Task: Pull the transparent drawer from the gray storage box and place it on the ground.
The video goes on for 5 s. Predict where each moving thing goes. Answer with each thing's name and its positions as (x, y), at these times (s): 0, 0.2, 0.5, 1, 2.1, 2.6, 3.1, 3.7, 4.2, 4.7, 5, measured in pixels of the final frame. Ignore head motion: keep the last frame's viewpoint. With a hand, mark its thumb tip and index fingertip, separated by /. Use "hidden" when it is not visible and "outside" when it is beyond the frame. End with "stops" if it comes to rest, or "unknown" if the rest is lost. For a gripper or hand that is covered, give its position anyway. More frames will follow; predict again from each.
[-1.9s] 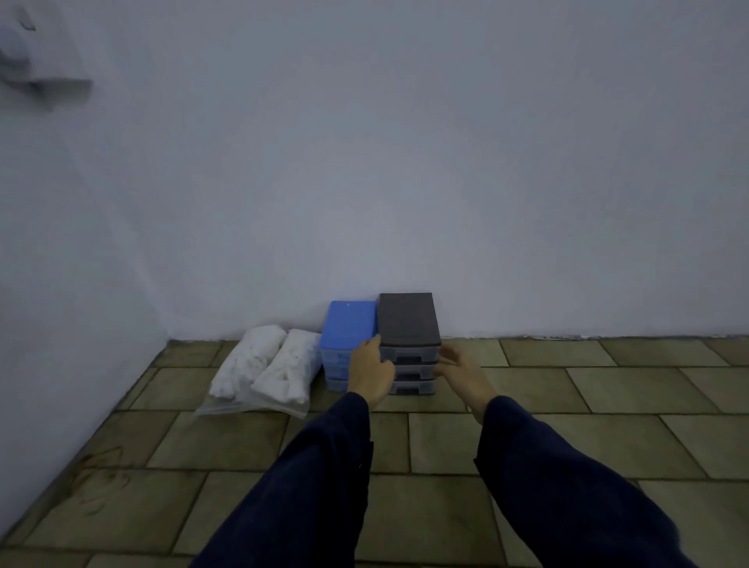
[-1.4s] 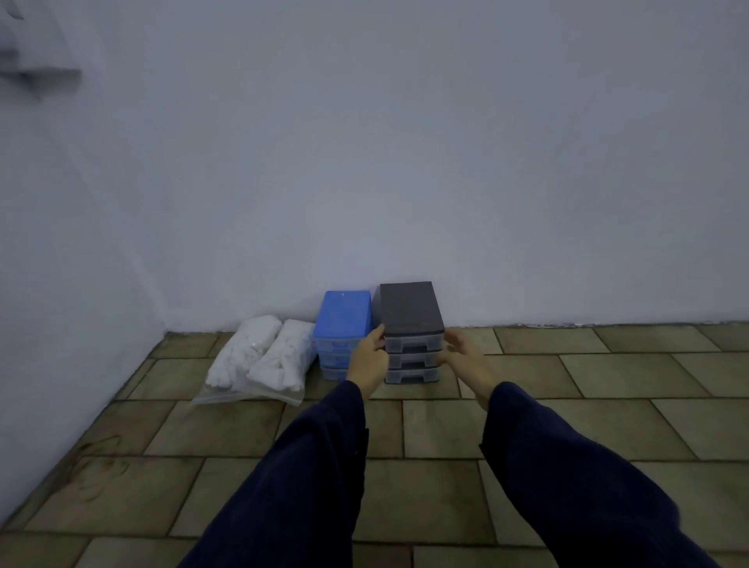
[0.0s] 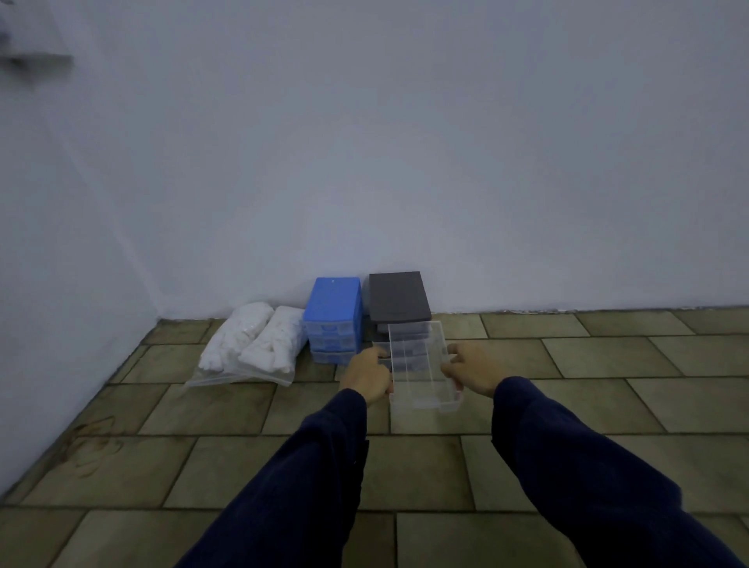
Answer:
transparent drawer: (423, 365) (441, 372) (455, 383) (496, 407) (504, 388) stops
transparent drawer: (398, 345) (398, 345) (398, 345) (398, 345) (395, 361) (400, 381) (415, 402) (463, 413) (473, 376) stops
left hand: (378, 373)/(386, 353) (393, 372)/(407, 354) (394, 359)/(398, 343) (379, 347)/(383, 337) (372, 366)/(366, 331) (369, 370)/(360, 332) (376, 397)/(387, 387) (411, 395)/(417, 388) (375, 373)/(372, 352) (369, 376)/(366, 348) (377, 378)/(371, 348)
right hand: (442, 369)/(441, 364) (457, 370)/(453, 357) (468, 362)/(465, 371) (511, 406)/(508, 404) (404, 374)/(415, 334) (409, 372)/(421, 334) (432, 401)/(434, 391) (462, 386)/(463, 379) (417, 363)/(424, 351) (403, 364)/(411, 354) (400, 364)/(408, 353)

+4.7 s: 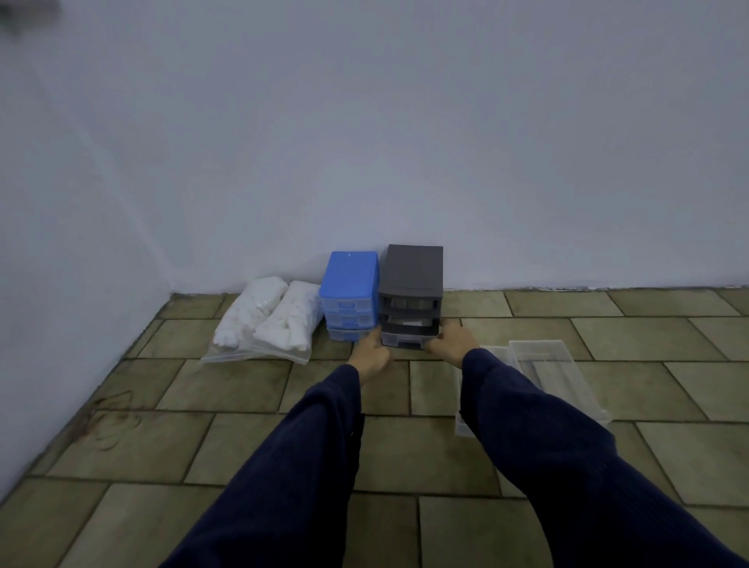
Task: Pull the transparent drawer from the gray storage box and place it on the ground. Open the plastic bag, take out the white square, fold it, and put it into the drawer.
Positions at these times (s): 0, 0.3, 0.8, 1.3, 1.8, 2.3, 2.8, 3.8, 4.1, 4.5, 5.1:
transparent drawer: (408, 340) (406, 337) (412, 362) (412, 376) (415, 385) (466, 397) (469, 407) (369, 401) stops
plastic bag of white squares: (290, 320) (290, 320) (290, 320) (290, 320) (290, 320) (290, 320) (290, 320) (290, 317) (289, 316) (277, 310) (257, 315)
left hand: (388, 355)/(384, 326) (397, 358)/(390, 326) (378, 361)/(373, 322) (392, 359)/(374, 320) (394, 374)/(389, 358) (439, 377)/(434, 358) (414, 381)/(416, 366) (268, 354)/(272, 313) (271, 351)/(282, 312) (266, 322)/(269, 301) (226, 259)/(237, 281)
right hand: (424, 343)/(432, 333) (421, 344)/(428, 332) (424, 340)/(439, 308) (427, 355)/(435, 332) (431, 371)/(438, 339) (477, 372)/(473, 348) (457, 364)/(453, 353) (296, 354)/(320, 345) (295, 348)/(318, 333) (285, 319)/(301, 305) (260, 280)/(260, 269)

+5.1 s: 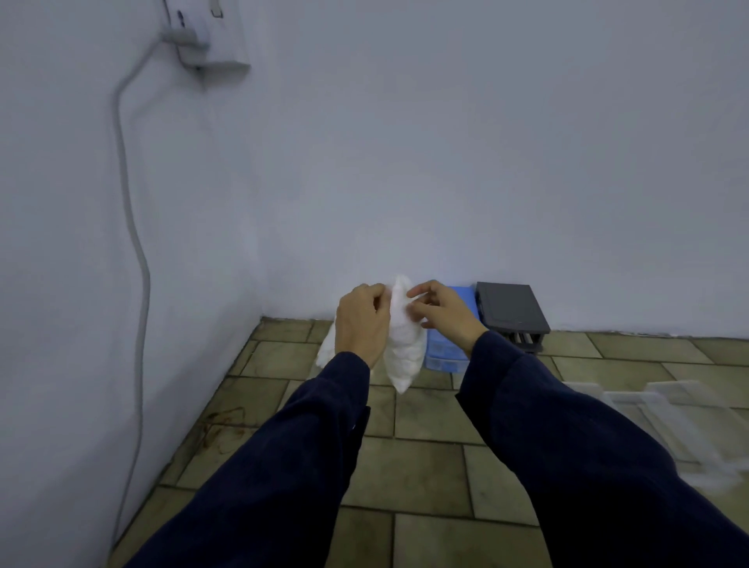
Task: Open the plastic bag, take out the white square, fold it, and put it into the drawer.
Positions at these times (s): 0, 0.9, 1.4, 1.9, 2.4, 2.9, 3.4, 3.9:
plastic bag of white squares: (403, 337) (412, 420) (415, 421) (412, 420) (411, 421) (407, 421) (409, 416) (414, 420)
left hand: (384, 285)/(386, 305) (413, 352)/(423, 366) (416, 358)/(422, 365) (408, 355)/(412, 369) (398, 355)/(410, 373) (395, 358)/(405, 370) (407, 357)/(409, 356) (428, 361)/(429, 361)
right hand: (409, 305)/(407, 296) (408, 335)/(419, 367) (412, 336)/(429, 366) (400, 340)/(397, 378) (400, 360)/(403, 379) (414, 352)/(412, 375) (426, 349)/(424, 363) (436, 371)/(423, 377)

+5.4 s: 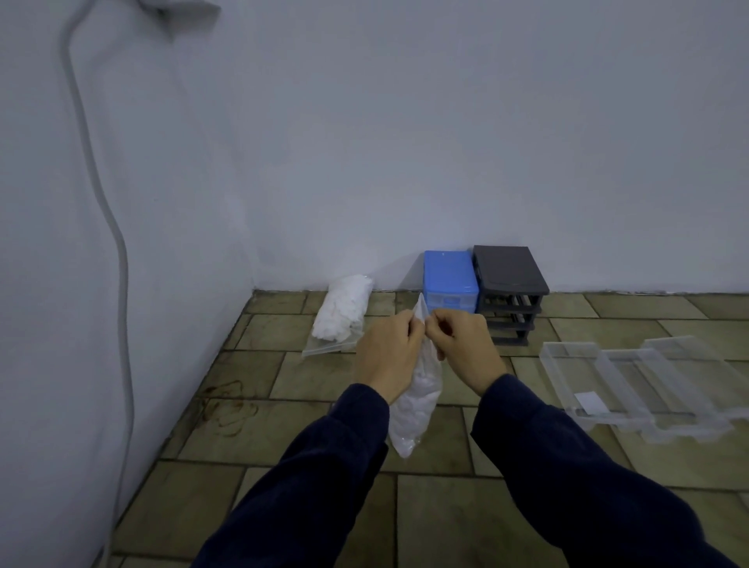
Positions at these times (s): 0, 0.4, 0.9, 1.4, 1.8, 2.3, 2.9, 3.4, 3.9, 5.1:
plastic bag of white squares: (415, 392) (410, 374) (409, 372) (424, 374) (425, 378) (437, 385) (418, 381) (418, 379) (421, 376) (421, 371)
bunch of white squares: hidden hidden hidden hidden hidden hidden hidden (445, 337) (478, 312) (462, 324)
left hand: (415, 313)/(414, 342) (386, 302)/(380, 328) (444, 369)/(406, 294) (448, 387)/(425, 312) (430, 362)/(425, 344) (440, 411)/(426, 330) (429, 400)/(421, 358) (426, 399)/(423, 345) stops
right hand: (425, 317)/(433, 341) (446, 316)/(461, 338) (445, 312)/(449, 334) (469, 312)/(468, 332) (467, 322)/(466, 343) (489, 322)/(491, 343) (465, 347)/(463, 340) (438, 353)/(443, 338) (459, 327)/(459, 311) (436, 329)/(438, 317)

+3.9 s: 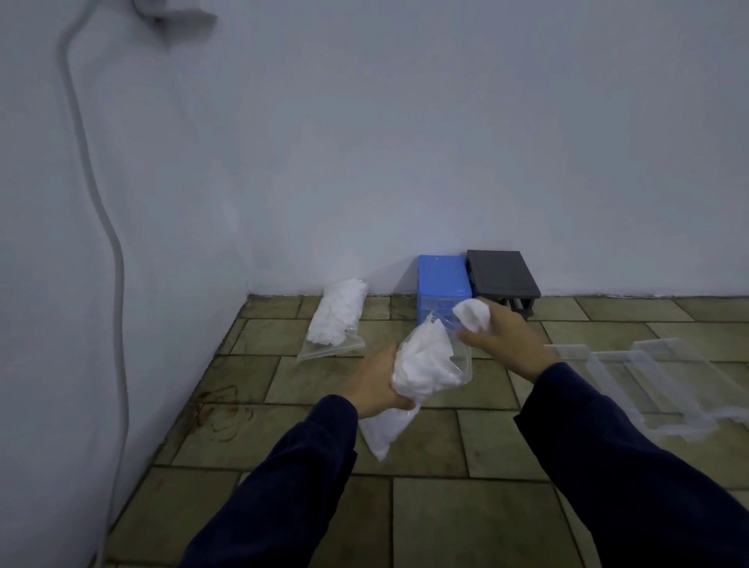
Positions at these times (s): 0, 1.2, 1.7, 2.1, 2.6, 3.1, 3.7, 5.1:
plastic bag of white squares: (415, 378) (415, 374) (420, 370) (411, 370) (414, 369) (428, 375) (440, 395) (440, 395)
bunch of white squares: (472, 315) (456, 326) (494, 300) (473, 337) (478, 332) (507, 324) (522, 325) (517, 321)
left hand: (420, 403)/(413, 348) (419, 403)/(413, 349) (417, 401)/(411, 350) (407, 400)/(403, 357) (408, 403)/(403, 358) (405, 410)/(411, 331) (470, 314)/(485, 323) (471, 300)/(485, 306)
right hand: (453, 330)/(452, 315) (430, 332)/(432, 320) (486, 287)/(484, 289) (444, 346)/(442, 325) (461, 325)/(462, 324) (499, 311)/(501, 309) (519, 310)/(522, 308) (508, 312)/(520, 307)

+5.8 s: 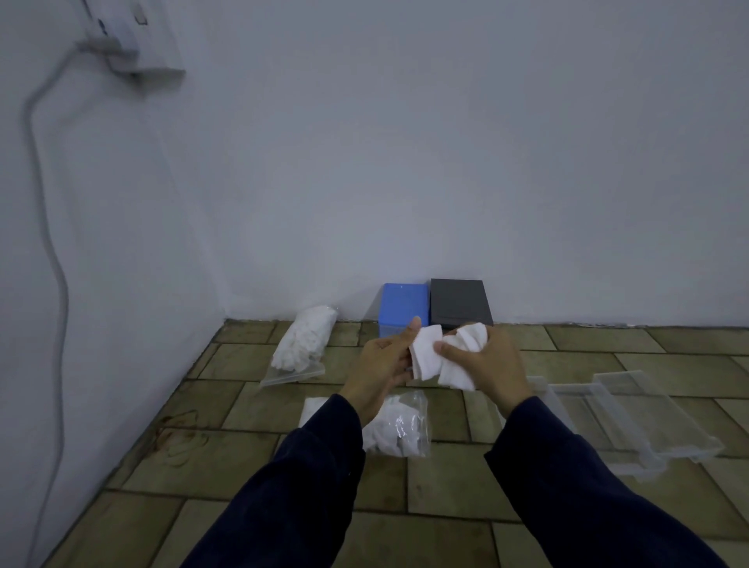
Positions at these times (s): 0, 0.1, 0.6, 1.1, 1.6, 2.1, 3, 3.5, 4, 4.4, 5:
bunch of white squares: (448, 354) (445, 353) (464, 346) (444, 353) (441, 354) (435, 362) (434, 365) (431, 369) (430, 367) (428, 361) (425, 352)
left hand: (420, 323)/(434, 334) (433, 341)/(435, 336) (381, 351)/(368, 333) (419, 332)/(433, 341) (403, 323)/(424, 331) (395, 319)/(423, 339) (400, 349)/(411, 334) (411, 352)/(426, 355) (409, 346)/(424, 350) (419, 370)/(415, 342) (400, 338)/(392, 326)
right hand: (433, 342)/(448, 342) (429, 342)/(444, 337) (456, 340)/(449, 311) (439, 354)/(443, 330) (437, 353)/(442, 335) (425, 363)/(430, 350) (435, 360)/(438, 351) (420, 368)/(431, 347) (420, 358)/(437, 350) (421, 357)/(435, 347) (421, 356)/(439, 342)

